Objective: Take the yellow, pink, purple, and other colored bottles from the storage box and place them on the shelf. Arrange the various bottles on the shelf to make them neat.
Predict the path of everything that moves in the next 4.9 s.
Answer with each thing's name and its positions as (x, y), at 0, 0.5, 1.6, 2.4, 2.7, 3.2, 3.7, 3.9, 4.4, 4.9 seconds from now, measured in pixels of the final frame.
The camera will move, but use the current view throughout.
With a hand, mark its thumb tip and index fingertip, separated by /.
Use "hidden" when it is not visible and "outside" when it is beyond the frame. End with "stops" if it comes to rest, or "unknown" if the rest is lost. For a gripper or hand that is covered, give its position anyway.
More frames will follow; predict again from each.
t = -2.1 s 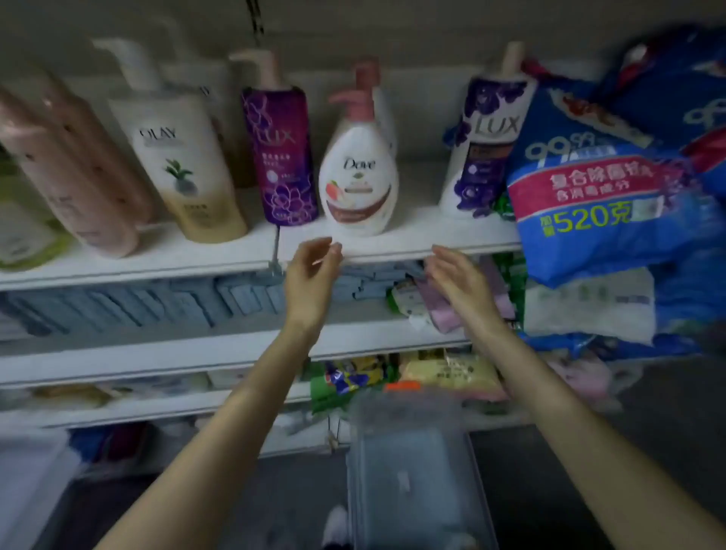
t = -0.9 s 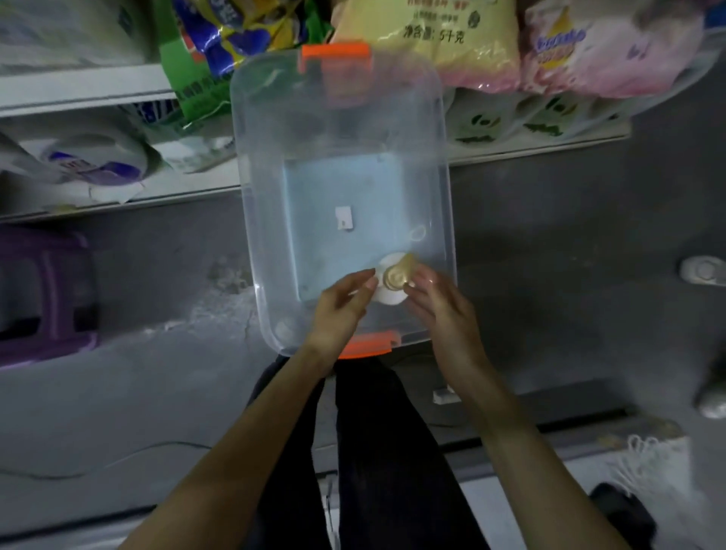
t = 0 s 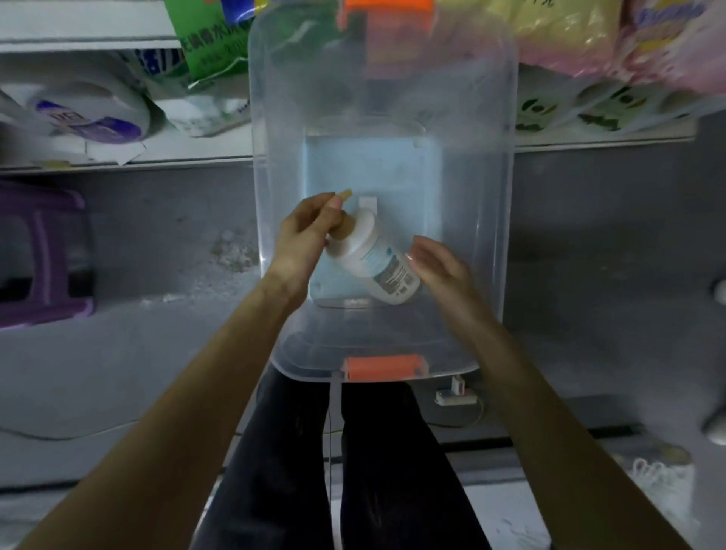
right hand: (407, 258)/(413, 237) (356, 275)/(372, 234) unknown

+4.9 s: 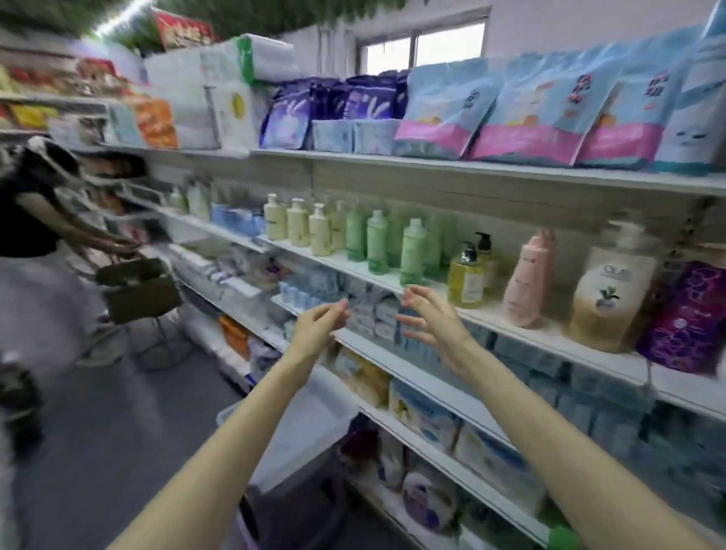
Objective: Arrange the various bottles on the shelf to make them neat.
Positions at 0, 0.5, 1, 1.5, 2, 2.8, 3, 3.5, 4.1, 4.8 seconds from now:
cream ZYOME pump bottle: hidden hidden hidden hidden hidden (283, 199) (283, 199) (283, 199) (297, 201) (303, 205)
left hand: (344, 303)/(352, 312) (233, 260)/(240, 264) (175, 260)/(180, 260) (123, 232)/(128, 231) (162, 215)/(168, 214) (234, 187)/(240, 188) (248, 189)/(255, 191) (279, 185)/(287, 185) (292, 197)/(302, 195) (297, 197)/(306, 194)
right hand: (405, 290)/(404, 289) (287, 258)/(288, 258) (228, 246)/(236, 247) (158, 229)/(178, 232) (171, 229)/(184, 221) (237, 186)/(244, 181) (245, 184)/(254, 179) (286, 178)/(296, 176) (296, 190)/(303, 191) (301, 191)/(308, 191)

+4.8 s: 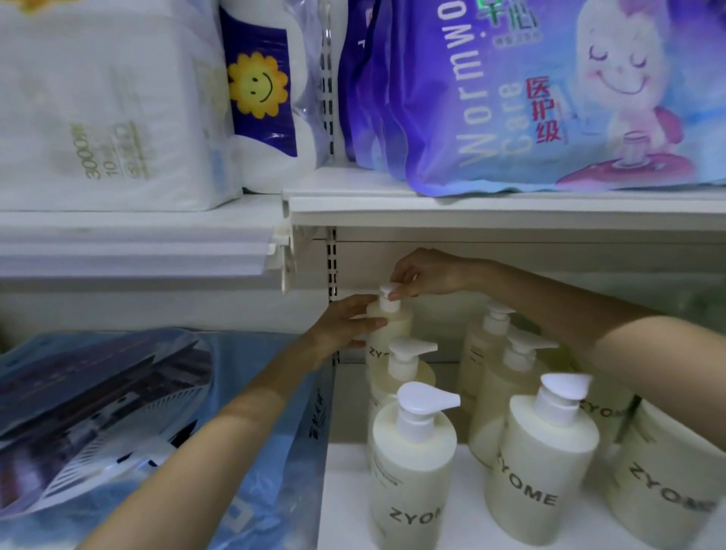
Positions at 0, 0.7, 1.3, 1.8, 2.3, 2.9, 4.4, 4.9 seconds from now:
cream ZYOME pump bottle: (484, 349) (480, 350) (482, 345) (481, 344) (480, 346) (477, 338) (470, 339) (471, 334)
left hand: (388, 321)/(385, 299) (433, 281)/(433, 259) (485, 296)/(484, 289) (494, 303)/(490, 303) (495, 293)/(488, 304) (426, 277)/(422, 274) (399, 289)/(402, 279) unknown
right hand: (385, 297)/(391, 291) (496, 306)/(488, 298) (504, 313)/(501, 310) (496, 312)/(491, 306) (495, 312)/(494, 307) (487, 301)/(488, 296) (484, 299)/(479, 293) unknown

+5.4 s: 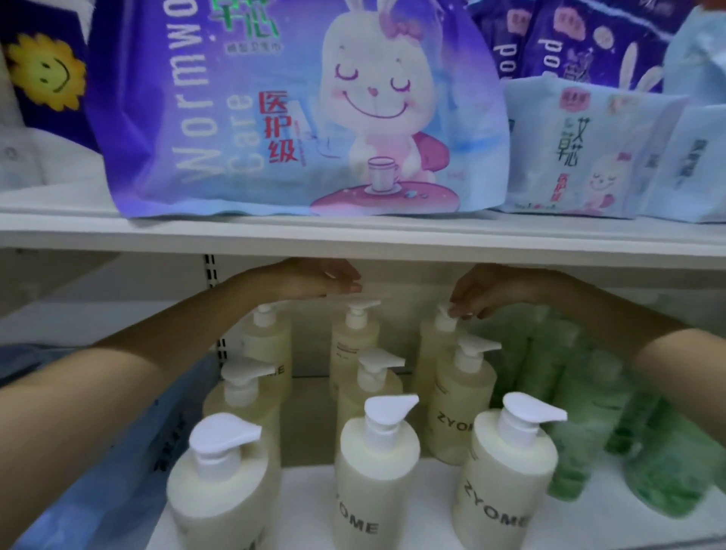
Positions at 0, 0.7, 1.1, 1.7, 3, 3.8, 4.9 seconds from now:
cream ZYOME pump bottle: (353, 344) (354, 345) (354, 344) (355, 343) (345, 360) stops
left hand: (356, 290)/(355, 279) (364, 304)/(369, 296) (366, 304)/(370, 300) (366, 312)/(370, 301) (344, 272)/(349, 272) (219, 374)/(237, 369) (238, 374)/(259, 355)
right hand: (450, 314)/(455, 314) (450, 316)/(436, 306) (447, 316)/(436, 311) (446, 314)/(438, 312) (466, 284)/(448, 279) (253, 363)/(266, 351) (242, 347)/(248, 344)

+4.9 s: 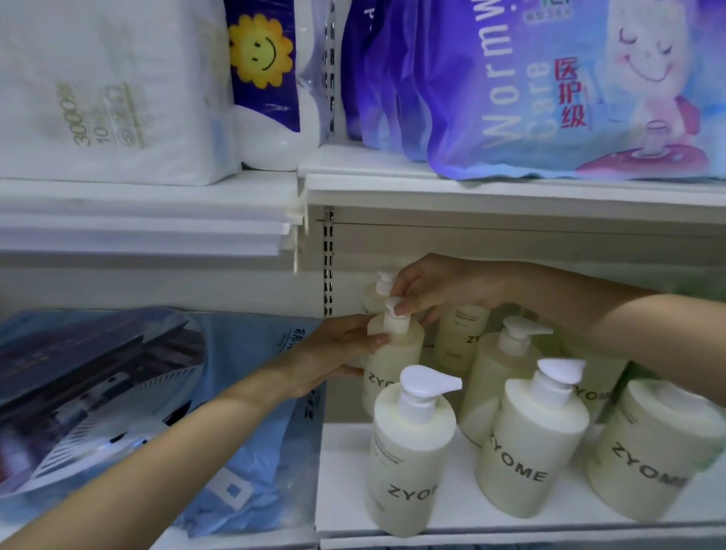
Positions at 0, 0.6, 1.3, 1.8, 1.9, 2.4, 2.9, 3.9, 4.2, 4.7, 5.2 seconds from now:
cream ZYOME pump bottle: (596, 380) (596, 380) (596, 380) (596, 380) (596, 380) (596, 380) (596, 380) (596, 380) (596, 380) (591, 374) (586, 369)
left hand: (390, 335)/(399, 319) (385, 344)/(391, 327) (391, 344)/(391, 325) (425, 276)/(413, 254) (458, 285)/(443, 266) (485, 289)/(480, 294) (478, 285)/(480, 296) (503, 271)/(499, 289) (564, 272)/(547, 294) (536, 275)/(539, 295) (540, 287)/(524, 312)
right hand: (390, 311)/(392, 308) (387, 312)/(387, 311) (391, 313)/(388, 312) (504, 302)/(491, 300) (510, 318)/(501, 316) (518, 330)/(504, 321) (505, 320)/(495, 310) (534, 301)/(516, 281) (644, 309)/(627, 291) (609, 323)/(599, 320) (606, 321)/(586, 313)

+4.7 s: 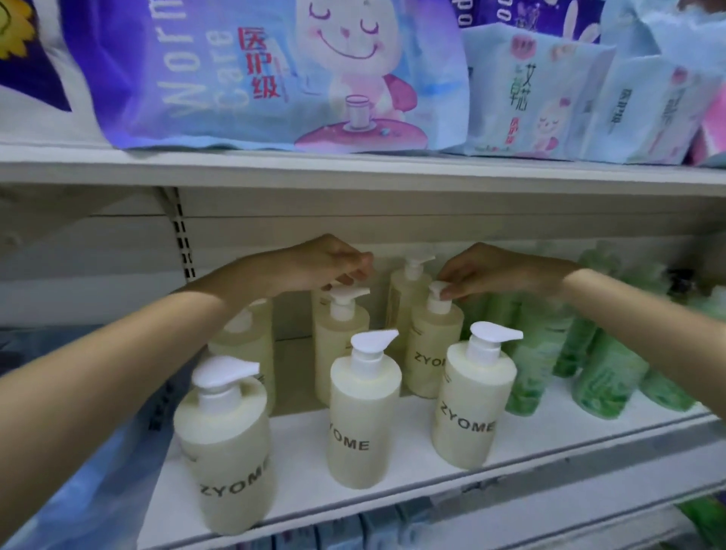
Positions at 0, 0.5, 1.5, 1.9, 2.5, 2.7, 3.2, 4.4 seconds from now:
left hand: (370, 256)/(377, 275) (375, 268)/(371, 293) (236, 272)/(257, 278) (179, 418)/(207, 399) (220, 467)/(220, 404) (222, 457)/(219, 402) (206, 455)/(209, 401) (267, 339)/(278, 348)
right hand: (439, 295)/(437, 293) (436, 294)/(426, 288) (282, 327)/(274, 300) (203, 437)/(211, 386) (202, 429)/(213, 369) (203, 422)/(222, 364) (198, 405)/(228, 336) (354, 406)/(354, 324)

